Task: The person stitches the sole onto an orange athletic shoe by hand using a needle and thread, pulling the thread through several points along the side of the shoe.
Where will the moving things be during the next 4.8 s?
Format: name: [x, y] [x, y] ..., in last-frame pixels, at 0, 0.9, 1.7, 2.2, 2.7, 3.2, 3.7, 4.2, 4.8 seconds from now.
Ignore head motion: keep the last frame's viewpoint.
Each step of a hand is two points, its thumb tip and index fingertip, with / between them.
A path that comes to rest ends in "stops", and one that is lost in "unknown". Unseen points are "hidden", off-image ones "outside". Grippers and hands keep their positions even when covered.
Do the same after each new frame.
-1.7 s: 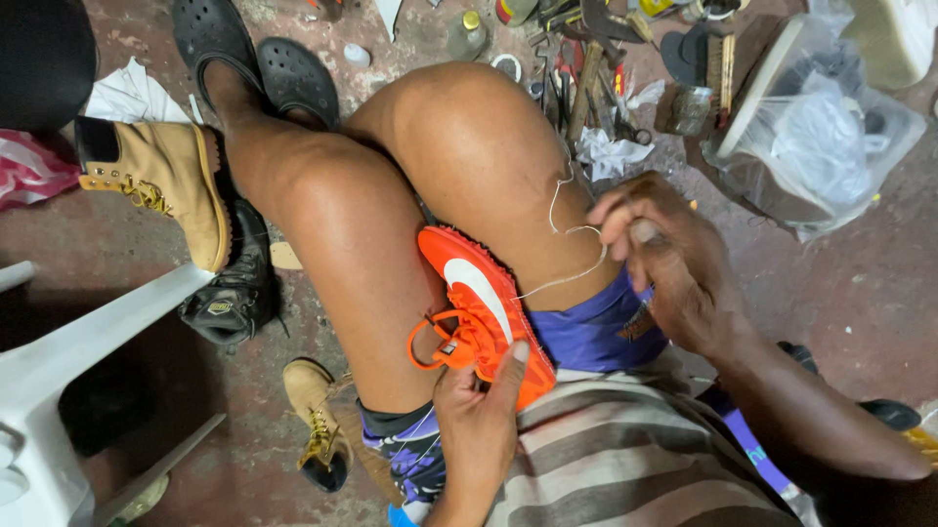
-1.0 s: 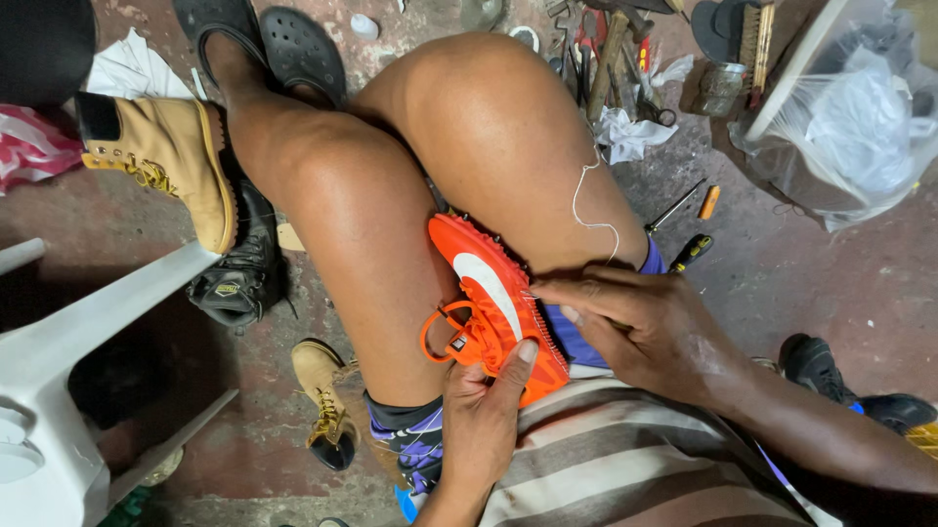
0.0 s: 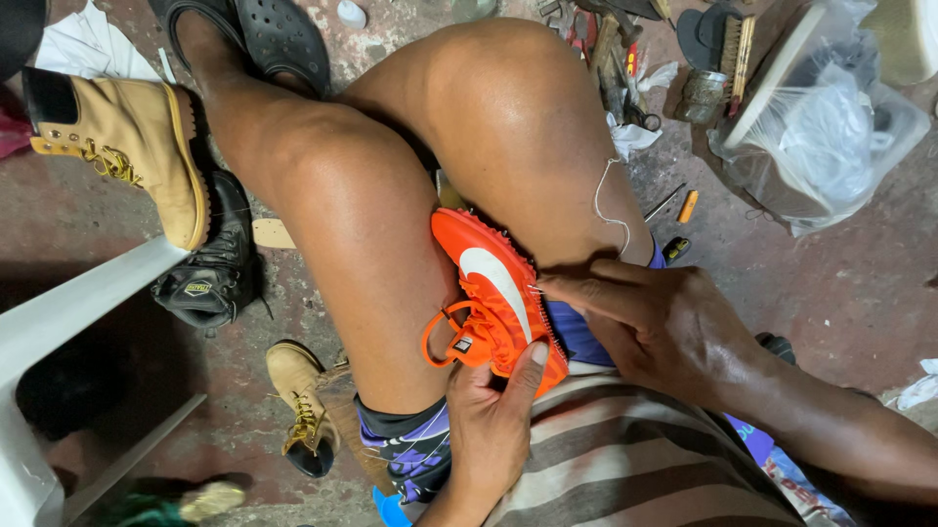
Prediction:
orange spiked athletic shoe: [495, 303] [488, 301] [516, 317] [536, 313] [530, 315] [505, 304] [541, 285] [537, 279] [512, 291]
wooden-handled stitching awl: [539, 288] hidden [630, 369] [630, 369] [670, 379] [613, 329] [640, 275] [638, 265] [613, 288]
white thread: [604, 217] [604, 217] [604, 217] [591, 211] [597, 204] [597, 204] [412, 389] [474, 378] [583, 210]
left hand: [538, 349]/[536, 330] [526, 348]/[523, 337] [529, 378]/[534, 351] [553, 392]/[551, 365] [548, 389]/[548, 359] [528, 375]/[519, 345] [331, 439]/[341, 430] [460, 396]/[447, 393] [503, 373]/[514, 384]
right hand: [589, 310]/[551, 275] [548, 294]/[553, 288] [639, 285]/[616, 260] [603, 336]/[600, 297] [593, 320]/[580, 294] [599, 362]/[567, 300] [620, 281]/[601, 268] [618, 271]/[601, 260] [593, 288]/[576, 277]

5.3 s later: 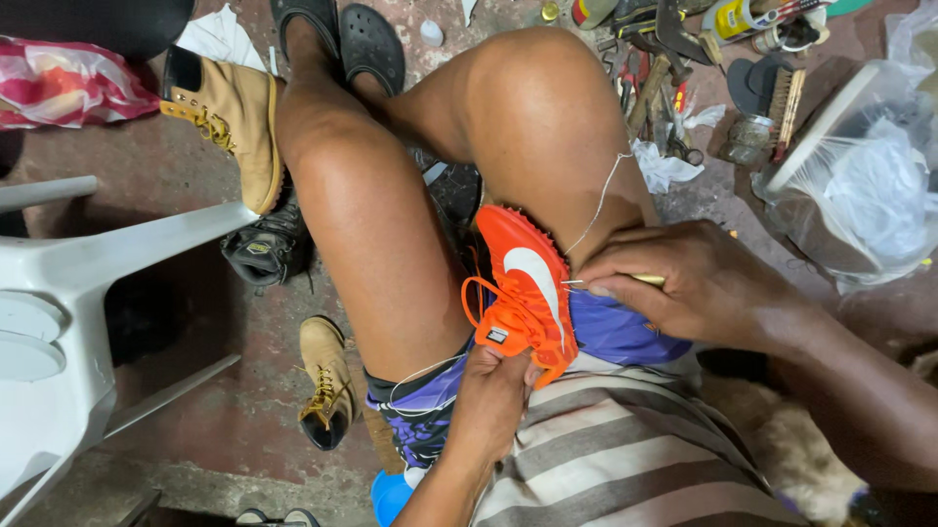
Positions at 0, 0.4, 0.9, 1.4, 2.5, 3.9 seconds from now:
wooden-handled stitching awl: [627, 280] [639, 258] [595, 283] [619, 268] [589, 271] [596, 309]
white thread: [598, 209] [602, 204] [607, 196] [612, 190] [605, 216] [602, 230]
left hand: [531, 333]/[539, 349] [531, 341]/[530, 334] [533, 344]/[533, 339] [531, 340]/[524, 332] [528, 339]/[527, 358] [516, 292]/[508, 258]
right hand: [604, 294]/[585, 278] [611, 286]/[587, 277] [601, 292]/[587, 282] [597, 293]/[584, 282] [580, 294]/[638, 269] [562, 325]/[568, 292]

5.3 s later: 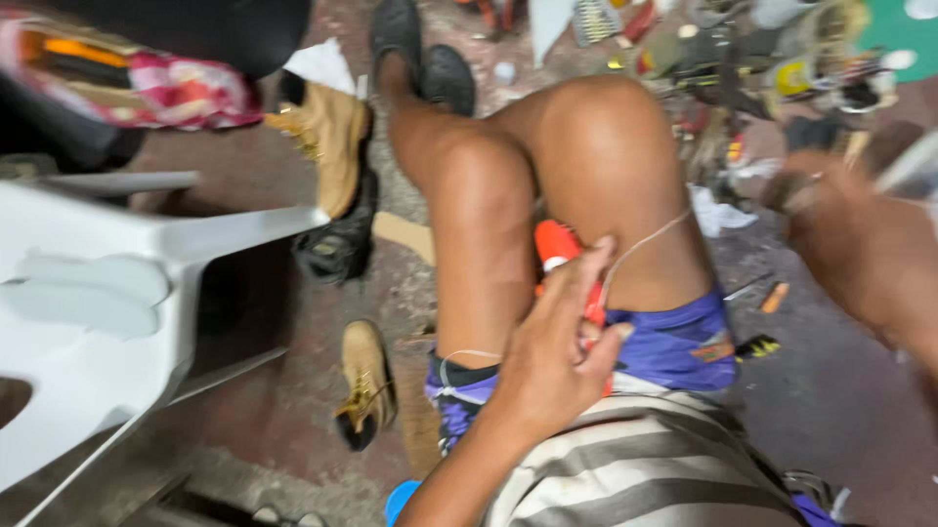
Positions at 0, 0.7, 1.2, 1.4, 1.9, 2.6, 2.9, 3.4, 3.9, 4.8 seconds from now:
orange spiked athletic shoe: [569, 271] [580, 314] [577, 305] [577, 309] [581, 315] [581, 311] [581, 312] [577, 308] [581, 306] [572, 309]
wooden-handled stitching awl: hidden [677, 309] [650, 294] [645, 295] [645, 298] [673, 319] [712, 332] [618, 278] [615, 283] [605, 279]
white thread: [630, 252] [636, 250] [635, 266] [631, 268] [481, 406] [648, 248] [657, 256] [688, 239] [691, 237] [663, 226]
left hand: [620, 339]/[598, 252] [508, 373]/[501, 320] [528, 365]/[514, 360] [522, 364]/[514, 366] [424, 441]/[414, 478] [551, 363]/[529, 360] [552, 368]/[527, 360] [533, 368]/[520, 384] [512, 380]/[502, 402] [556, 361]/[543, 375]

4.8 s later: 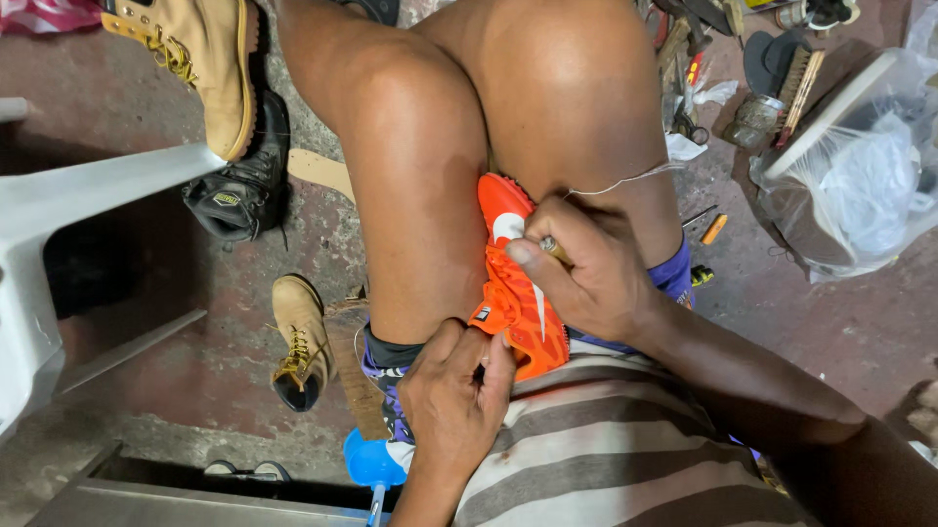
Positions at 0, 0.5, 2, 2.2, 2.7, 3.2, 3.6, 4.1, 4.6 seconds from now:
orange spiked athletic shoe: [516, 281] [524, 274] [486, 285] [472, 278] [466, 292] [466, 292] [470, 299] [473, 291] [520, 272]
wooden-handled stitching awl: [551, 246] [592, 194] [603, 294] [581, 355] [552, 410] [485, 462] [480, 475] [549, 450] [581, 502]
white thread: [616, 184] [655, 164] [462, 309] stops
left hand: [502, 340]/[488, 356] [521, 363]/[508, 340] [481, 340]/[495, 337] [460, 335]/[476, 303] [431, 345]/[467, 290] [414, 337]/[469, 283] [410, 347]/[473, 285] [433, 351]/[466, 280] [484, 347]/[506, 292]
right hand: [515, 250]/[538, 252] [561, 208]/[568, 226] [546, 320]/[535, 296] [529, 357]/[501, 315] [514, 409]/[471, 383] [497, 451]/[430, 413] [482, 446]/[425, 443] [517, 459]/[472, 396] outside/[472, 461]

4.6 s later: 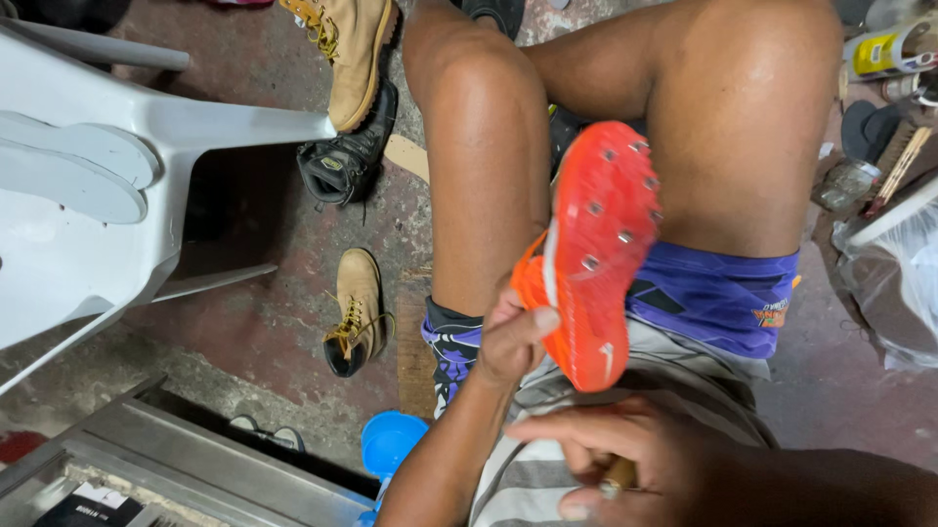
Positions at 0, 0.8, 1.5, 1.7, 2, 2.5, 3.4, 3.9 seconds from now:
orange spiked athletic shoe: [594, 256] [556, 269] [548, 269] [543, 267] [515, 297] [507, 303] [516, 327] [512, 310]
wooden-handled stitching awl: [616, 477] [605, 454] [589, 456] [633, 424] [597, 278] [622, 337] [602, 351] [580, 314]
left hand: [546, 317]/[575, 275] [513, 318]/[541, 265] [502, 309]/[534, 244] [513, 308]/[536, 263] [525, 350]/[532, 344] [525, 359]/[526, 349] [494, 367]/[509, 323] [519, 365]/[531, 340]
right hand: [564, 500]/[514, 418] [573, 451]/[542, 344] [563, 451]/[527, 348] [596, 443]/[576, 328] [636, 307]/[618, 284] [594, 325]/[555, 294] [568, 341]/[531, 302] [544, 333]/[550, 282]

